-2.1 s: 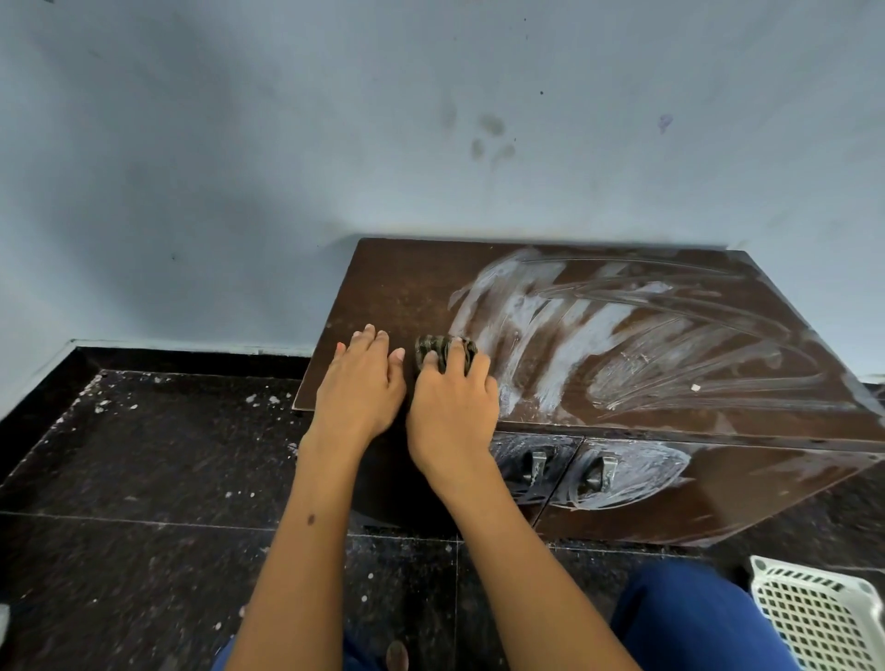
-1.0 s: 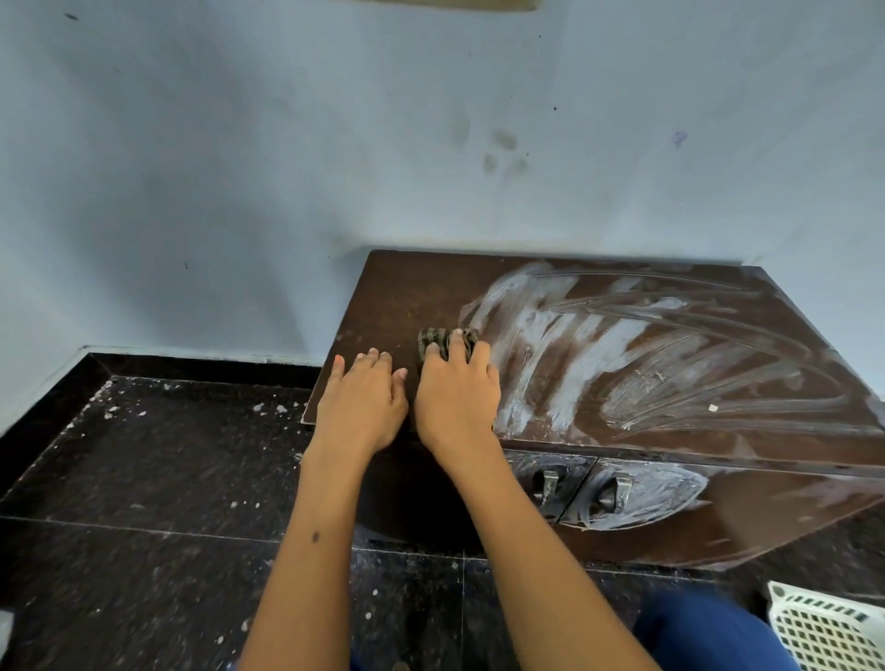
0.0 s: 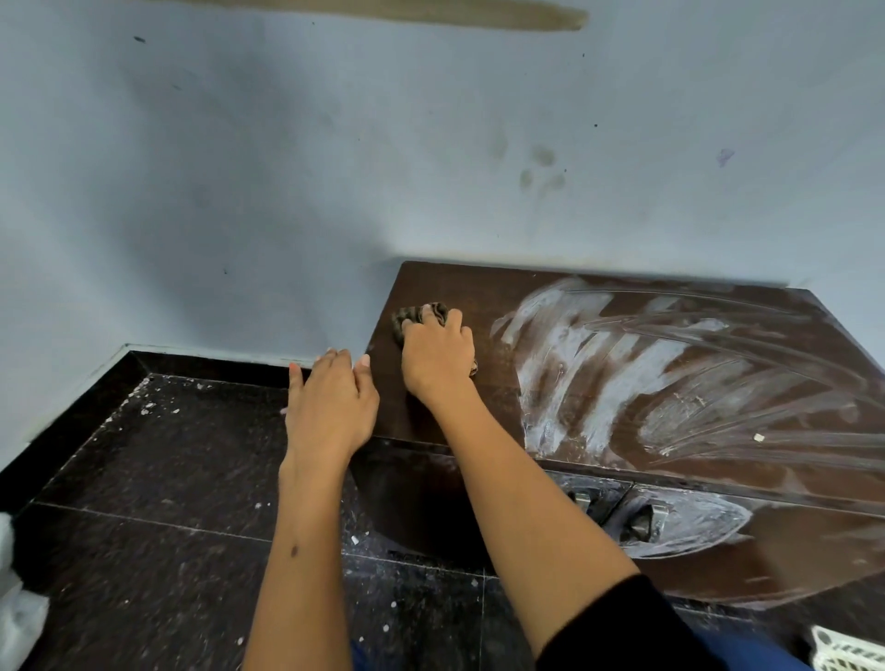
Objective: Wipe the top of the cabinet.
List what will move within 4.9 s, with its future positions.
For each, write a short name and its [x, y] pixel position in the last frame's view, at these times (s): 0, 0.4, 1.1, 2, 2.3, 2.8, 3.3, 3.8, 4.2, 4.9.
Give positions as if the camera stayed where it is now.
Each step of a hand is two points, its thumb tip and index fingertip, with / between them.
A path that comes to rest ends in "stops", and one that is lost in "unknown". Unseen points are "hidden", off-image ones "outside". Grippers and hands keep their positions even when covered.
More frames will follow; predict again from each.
dark checkered cloth: [418, 320] [407, 327] [470, 326] [498, 322] [503, 325] [505, 320] [508, 317] [512, 305] [518, 285] [520, 282]
left hand: [358, 358]/[348, 371] [372, 356]/[362, 368] [423, 356]/[411, 341] [453, 367]/[440, 349] [458, 371]/[448, 339] [471, 380]/[459, 340] [479, 378]/[464, 339] [484, 369]/[468, 336] [482, 362]/[469, 338] [486, 360]/[471, 334]
right hand: [414, 340]/[408, 324] [413, 341]/[399, 326] [458, 344]/[457, 338] [474, 342]/[483, 334] [476, 345]/[486, 338] [474, 342]/[487, 333] [471, 342]/[490, 328] [487, 327]/[496, 314] [495, 311]/[504, 295] [503, 303]/[511, 290]

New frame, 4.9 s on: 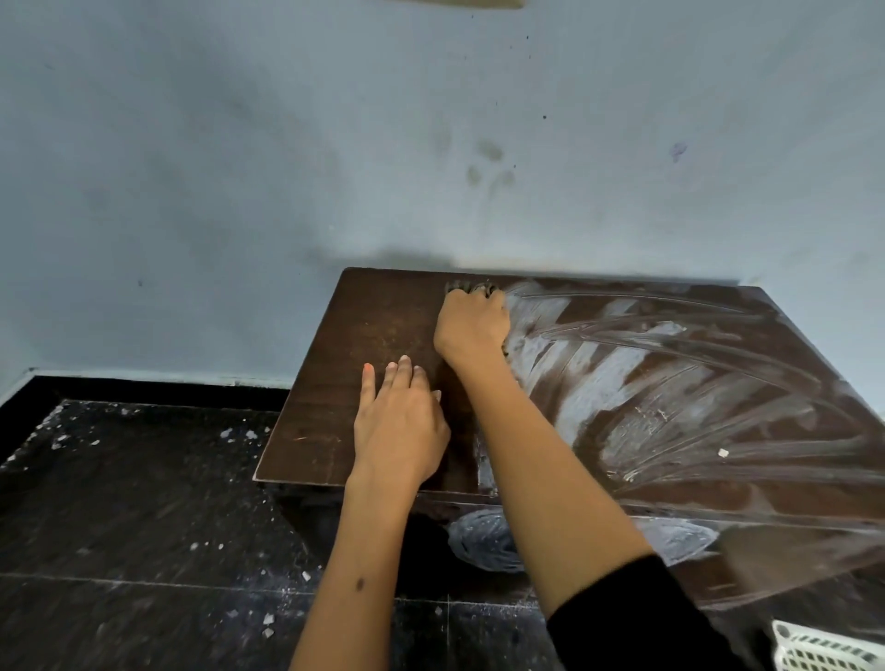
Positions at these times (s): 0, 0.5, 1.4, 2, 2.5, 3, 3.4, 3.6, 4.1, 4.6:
dark checkered cloth: [472, 289] [477, 277] [498, 260] [505, 262] [507, 266] [499, 282] [490, 306] [488, 299] [484, 316] [483, 338]
left hand: [435, 382]/[418, 351] [435, 379]/[420, 349] [436, 379]/[421, 345] [438, 378]/[423, 344] [443, 376]/[424, 342] [440, 378]/[425, 344] [436, 381]/[421, 349] [439, 388]/[425, 355] [438, 402]/[424, 365] [434, 404]/[422, 375]
right hand: [454, 312]/[463, 297] [461, 299]/[468, 288] [480, 288]/[488, 272] [489, 293]/[496, 279] [505, 290]/[508, 287] [485, 305]/[492, 296] [474, 331]/[486, 317] [469, 331]/[480, 316] [464, 347]/[475, 330] [459, 369]/[469, 354]

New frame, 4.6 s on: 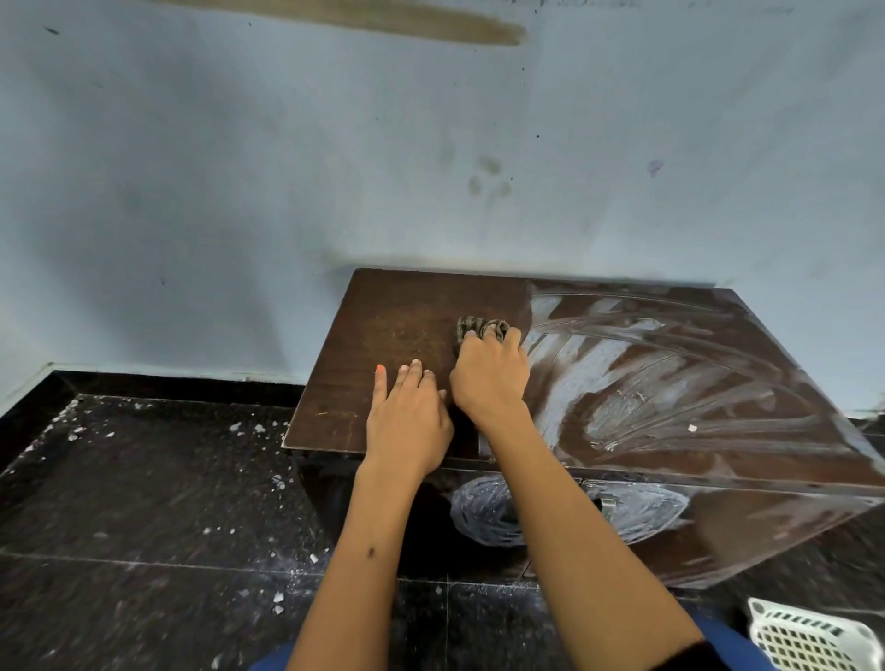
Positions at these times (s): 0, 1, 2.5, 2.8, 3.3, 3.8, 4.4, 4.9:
dark checkered cloth: [483, 329] [481, 402] [514, 421] [511, 425] [554, 424] [527, 371] [520, 361] [520, 366]
left hand: [440, 384]/[429, 361] [439, 394]/[428, 368] [460, 389]/[444, 379] [451, 389]/[433, 378] [475, 394]/[458, 374] [480, 391]/[465, 367] [479, 383]/[468, 354] [479, 383]/[468, 354]
right hand: [461, 356]/[470, 344] [463, 423]/[469, 391] [500, 443]/[504, 401] [503, 456]/[501, 406] [553, 456]/[545, 405] [513, 394]/[513, 375] [506, 380]/[504, 370] [508, 384]/[505, 371]

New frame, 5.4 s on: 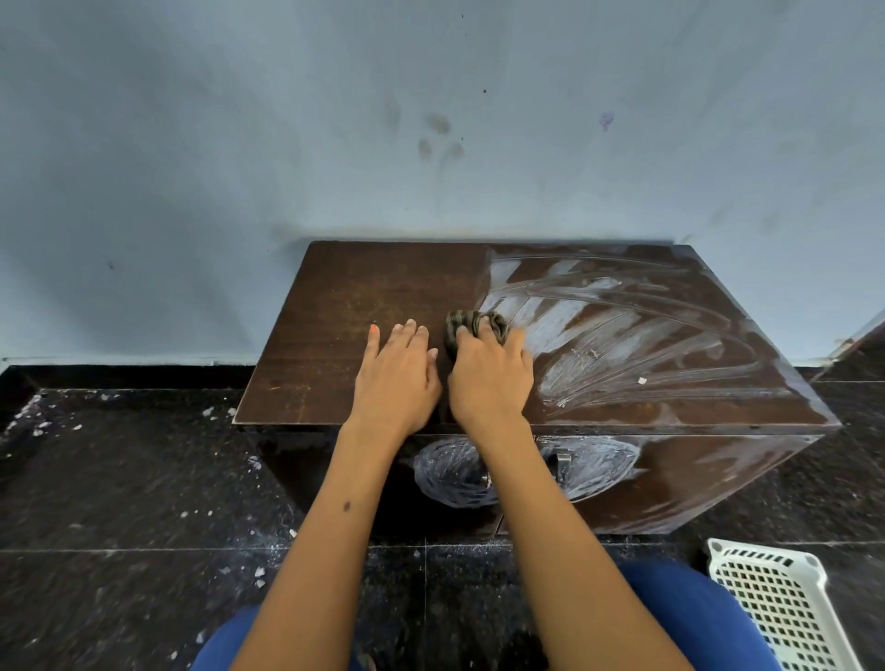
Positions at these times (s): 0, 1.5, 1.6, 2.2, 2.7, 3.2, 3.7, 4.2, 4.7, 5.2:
dark checkered cloth: [476, 327] [483, 318] [481, 308] [482, 304] [485, 305] [487, 305] [488, 295] [489, 307] [487, 297] [488, 289]
left hand: [429, 347]/[421, 319] [440, 341]/[429, 315] [441, 340]/[428, 315] [440, 345]/[427, 317] [441, 350]/[426, 317] [441, 350]/[425, 317] [448, 349]/[430, 315] stops
right hand: [462, 350]/[463, 329] [464, 343]/[473, 324] [460, 335]/[472, 315] [466, 330]/[470, 310] [471, 331]/[472, 323] [475, 330]/[474, 321] [465, 329]/[473, 314] [466, 337]/[475, 316] [472, 323]/[474, 312] [474, 312]/[475, 301]

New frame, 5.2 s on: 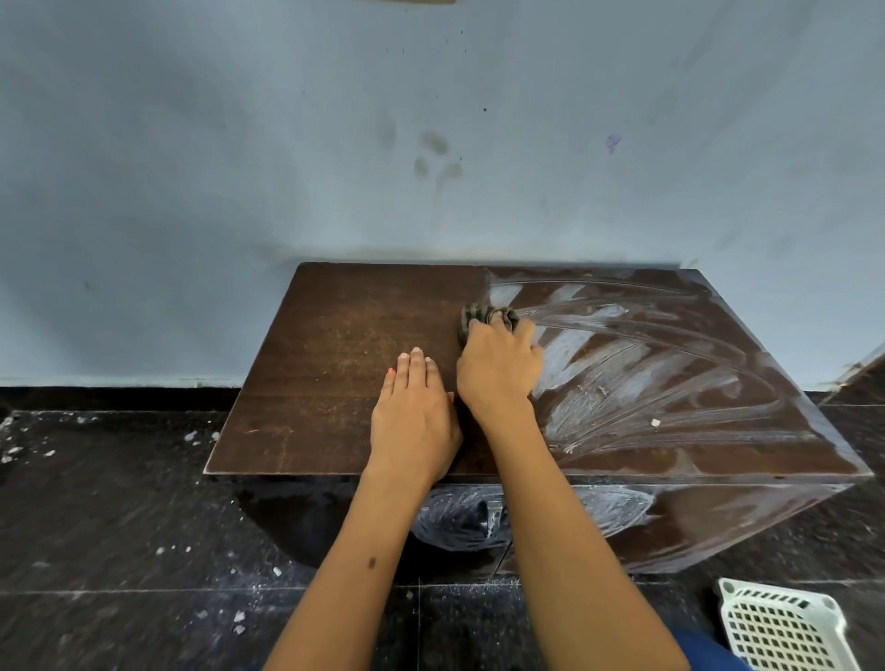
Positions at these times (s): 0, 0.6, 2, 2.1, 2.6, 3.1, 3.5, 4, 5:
dark checkered cloth: [488, 320] [490, 309] [491, 271] [481, 265] [485, 258] [514, 258] [504, 260] [496, 271] [518, 321]
left hand: [447, 386]/[426, 345] [448, 384]/[428, 346] [454, 370]/[433, 332] [455, 369]/[434, 330] [455, 369]/[434, 331] [456, 369]/[434, 332] [453, 368]/[434, 331] [452, 365]/[432, 333] [474, 377]/[455, 339]
right hand: [473, 344]/[474, 331] [473, 335]/[476, 325] [474, 290]/[477, 285] [480, 285]/[479, 280] [477, 282]/[480, 272] [523, 275]/[526, 268] [514, 279]/[518, 267] [502, 293]/[504, 279] [500, 352]/[505, 335]

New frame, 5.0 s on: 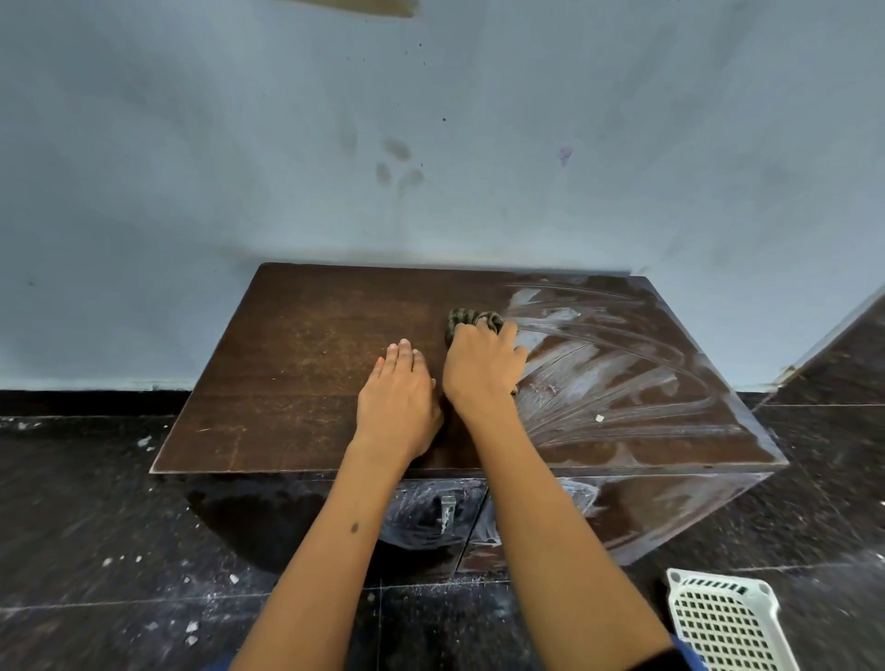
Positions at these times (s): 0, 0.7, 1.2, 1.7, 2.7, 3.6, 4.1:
dark checkered cloth: [474, 322] [473, 328] [478, 354] [483, 378] [490, 404] [497, 417] [511, 419]
left hand: [431, 375]/[414, 339] [427, 375]/[413, 339] [428, 383]/[412, 341] [437, 388]/[417, 346] [438, 391]/[418, 347] [446, 385]/[429, 347] [456, 390]/[438, 352]
right hand: [457, 352]/[462, 336] [456, 361]/[457, 342] [472, 379]/[463, 355] [479, 405]/[468, 380] [489, 432]/[475, 396] [492, 447]/[479, 398] [512, 448]/[497, 397]

